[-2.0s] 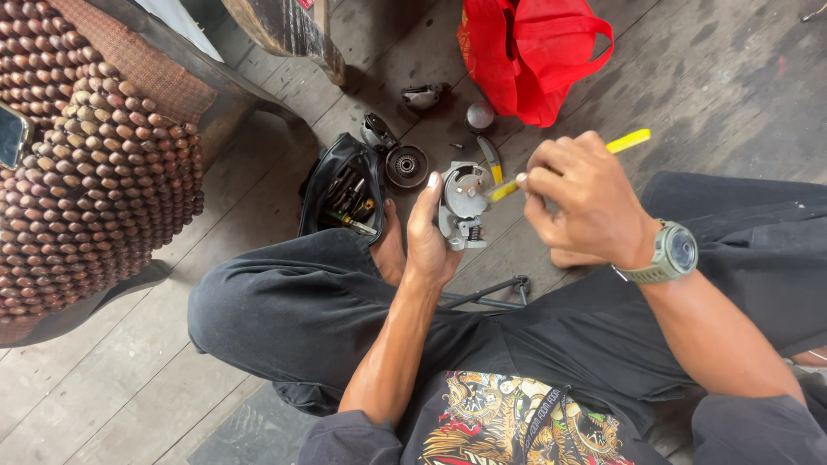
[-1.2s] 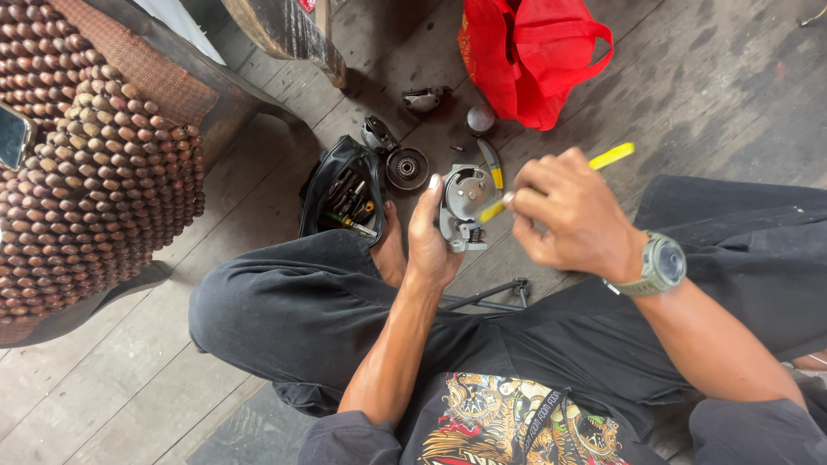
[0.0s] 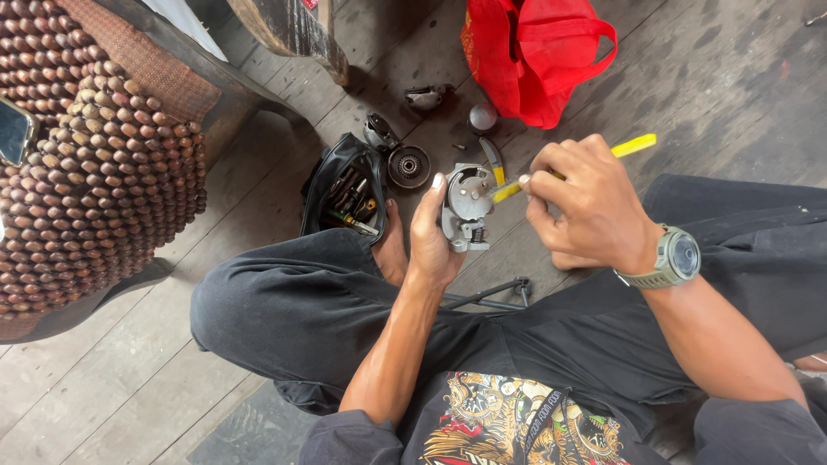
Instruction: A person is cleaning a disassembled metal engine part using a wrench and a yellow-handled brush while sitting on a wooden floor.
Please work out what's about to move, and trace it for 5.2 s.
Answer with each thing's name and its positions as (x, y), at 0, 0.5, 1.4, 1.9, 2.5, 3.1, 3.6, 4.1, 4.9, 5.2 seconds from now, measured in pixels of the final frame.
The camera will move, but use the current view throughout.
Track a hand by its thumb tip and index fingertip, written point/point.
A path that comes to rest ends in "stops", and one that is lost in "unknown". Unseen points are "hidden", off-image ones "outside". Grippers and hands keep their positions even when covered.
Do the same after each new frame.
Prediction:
grey metal engine part with round plate: (467, 207) (470, 206) (464, 207) (460, 207) (461, 207) (463, 206) (446, 206) (415, 207) (424, 205) (429, 204)
yellow-handled brush: (569, 169) (545, 189) (552, 172) (542, 182) (562, 169) (550, 180) (525, 174) (482, 166) (492, 161) (498, 165)
left hand: (445, 180)/(470, 174) (442, 180)/(467, 173) (436, 179)/(462, 171) (432, 179)/(460, 170) (436, 176)/(462, 166) (436, 177)/(464, 171) (415, 181)/(443, 170) (379, 185)/(405, 174) (390, 183)/(413, 168) (394, 184)/(416, 166)
right hand: (526, 189)/(539, 204) (512, 205)/(524, 217) (514, 192)/(528, 209) (507, 198)/(520, 214) (523, 188)/(532, 203) (510, 199)/(522, 215) (490, 197)/(500, 210) (454, 194)/(461, 203) (459, 189)/(467, 193) (461, 193)/(472, 197)

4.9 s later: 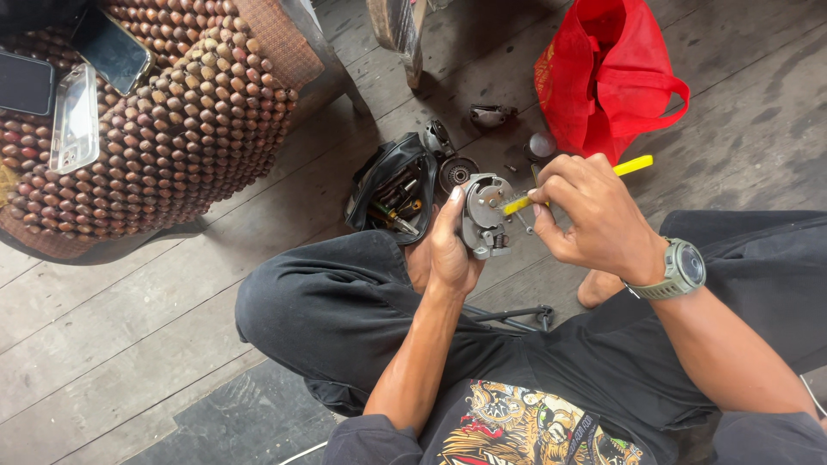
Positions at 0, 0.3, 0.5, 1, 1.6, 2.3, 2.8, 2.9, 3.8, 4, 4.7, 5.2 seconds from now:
grey metal engine part with round plate: (486, 214) (491, 215) (492, 218) (494, 219) (497, 221) (503, 220) (506, 219) stops
yellow-handled brush: (574, 185) (578, 190) (571, 204) (599, 195) (608, 197) (608, 201) (583, 227) (581, 226) (551, 258) stops
left hand: (458, 187)/(482, 178) (463, 189)/(485, 176) (467, 189)/(489, 177) (468, 192)/(493, 184) (471, 194)/(494, 186) (478, 191)/(502, 185) (480, 192)/(503, 182) (481, 194)/(504, 183) (485, 194)/(501, 180) (488, 196)/(502, 181) (489, 201)/(498, 185) (496, 205)/(495, 186)
right hand: (533, 205)/(541, 210) (534, 209)/(545, 215) (533, 218)/(543, 228) (555, 210)/(566, 224) (560, 210)/(572, 225) (560, 211)/(570, 225) (545, 226)/(557, 241) (552, 218)/(562, 232) (537, 228)/(545, 234) (538, 227)/(542, 230) (540, 227)/(541, 230) (545, 221)/(543, 221)

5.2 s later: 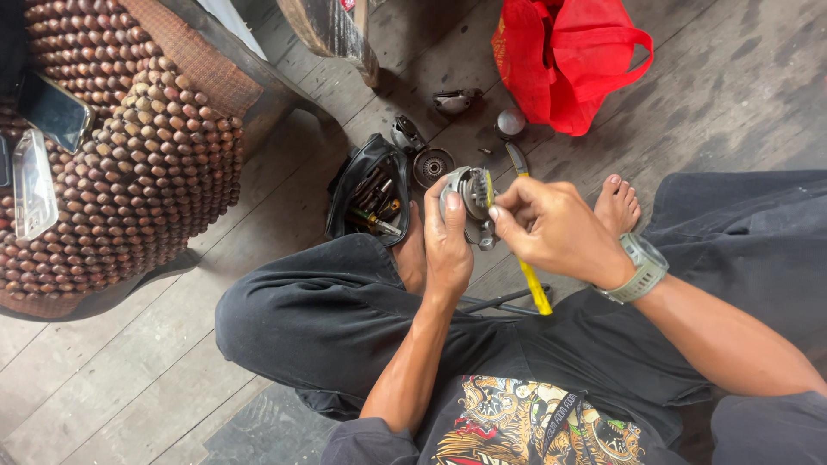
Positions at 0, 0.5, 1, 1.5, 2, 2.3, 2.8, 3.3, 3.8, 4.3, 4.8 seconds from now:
grey metal engine part with round plate: (469, 207) (485, 213) (490, 221) (491, 224) (489, 225) (490, 223) (490, 226) (488, 219) (483, 212) stops
yellow-handled brush: (514, 243) (566, 154) (565, 159) (595, 139) (570, 158) (569, 164) (604, 140) (594, 159) (547, 207) (549, 206) (545, 193)
left hand: (451, 199)/(451, 178) (449, 187)/(494, 184) (463, 193)/(504, 190) (465, 196)/(497, 188) (464, 197)/(497, 188) (465, 195)/(499, 185) (464, 197)/(496, 186) (463, 197)/(489, 180) (452, 198)/(464, 174) stops
right hand: (498, 209)/(498, 208) (545, 156)/(552, 149) (524, 184)/(534, 197) (544, 167)/(551, 185) (531, 184)/(535, 199) (527, 189)/(533, 202) (540, 169)/(550, 185) (554, 167)/(565, 170) (531, 195)/(540, 208) (529, 189)/(544, 208) (526, 186)/(540, 201)

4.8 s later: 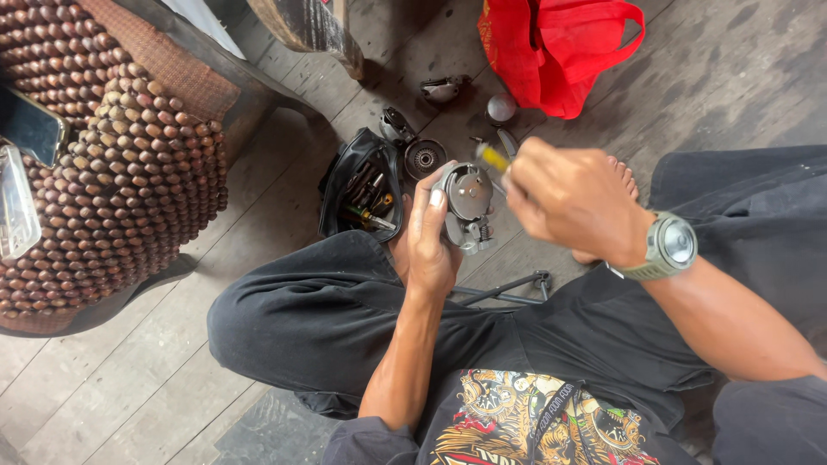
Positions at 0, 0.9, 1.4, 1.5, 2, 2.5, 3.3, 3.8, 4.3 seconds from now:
yellow-handled brush: (532, 186) (552, 170) (548, 191) (548, 197) (539, 218) (530, 227) (570, 185) (562, 170) (564, 165)
left hand: (438, 195)/(448, 168) (448, 225)/(453, 175) (447, 229)/(454, 180) (447, 228)/(453, 179) (454, 220)/(452, 174) (456, 214)/(451, 172) (450, 225)/(453, 176) (459, 215)/(451, 170) (449, 209)/(458, 177)
right hand: (512, 180)/(527, 194) (535, 174)/(535, 166) (529, 192)/(529, 188) (526, 202)/(525, 195) (521, 213)/(518, 201) (513, 221)/(513, 212) (551, 174)/(553, 167) (550, 167)/(552, 159) (551, 167)/(547, 155)

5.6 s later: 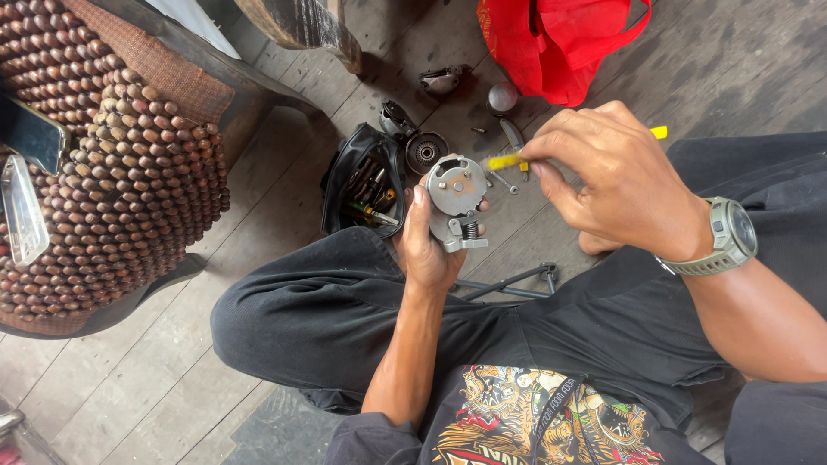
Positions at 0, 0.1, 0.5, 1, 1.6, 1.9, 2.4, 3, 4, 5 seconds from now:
yellow-handled brush: (576, 147) (572, 152) (582, 145) (605, 133) (602, 129) (585, 153) (590, 156) (586, 157) (579, 156) (565, 180)
right hand: (536, 164)/(527, 158) (530, 175)/(521, 169) (536, 172)/(525, 169) (549, 154)/(550, 157) (544, 151)/(545, 150) (539, 171)/(539, 174) (543, 173)/(547, 177) (538, 181)/(540, 188) (534, 180)/(542, 183) (516, 200)/(526, 201)

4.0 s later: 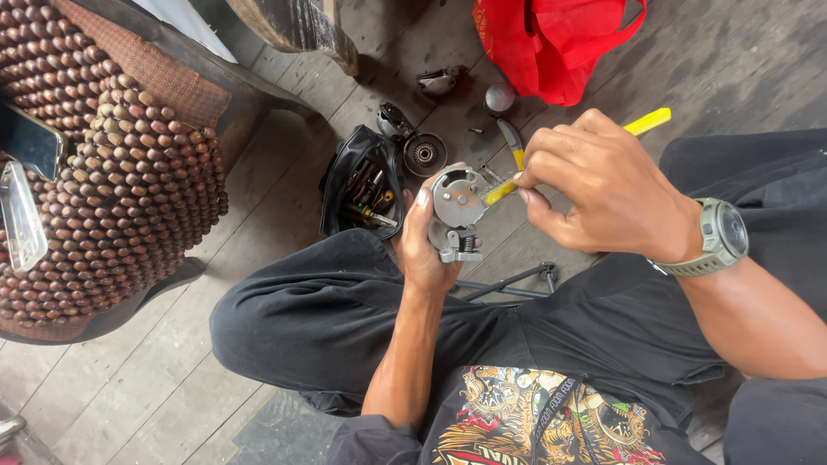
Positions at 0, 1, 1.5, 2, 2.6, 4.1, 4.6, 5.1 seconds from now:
grey metal engine part with round plate: (457, 209) (463, 211) (475, 211) (467, 208) (467, 207) (453, 195) (438, 195) (435, 198)
yellow-handled brush: (575, 156) (562, 180) (546, 189) (548, 188) (536, 168) (540, 162) (521, 197) (511, 207)
left hand: (424, 191)/(459, 168) (422, 191)/(456, 169) (435, 192)/(460, 170) (429, 193)/(453, 168) (431, 198)/(447, 171) (431, 182)/(446, 172) (405, 178)/(436, 172) (402, 183)/(424, 173)
right hand: (531, 181)/(539, 184) (513, 200)/(523, 201) (501, 206)/(514, 215) (505, 203)/(516, 211) (517, 165)/(512, 165) (524, 165)/(526, 158) (505, 195)/(513, 195) (486, 207)/(501, 221)

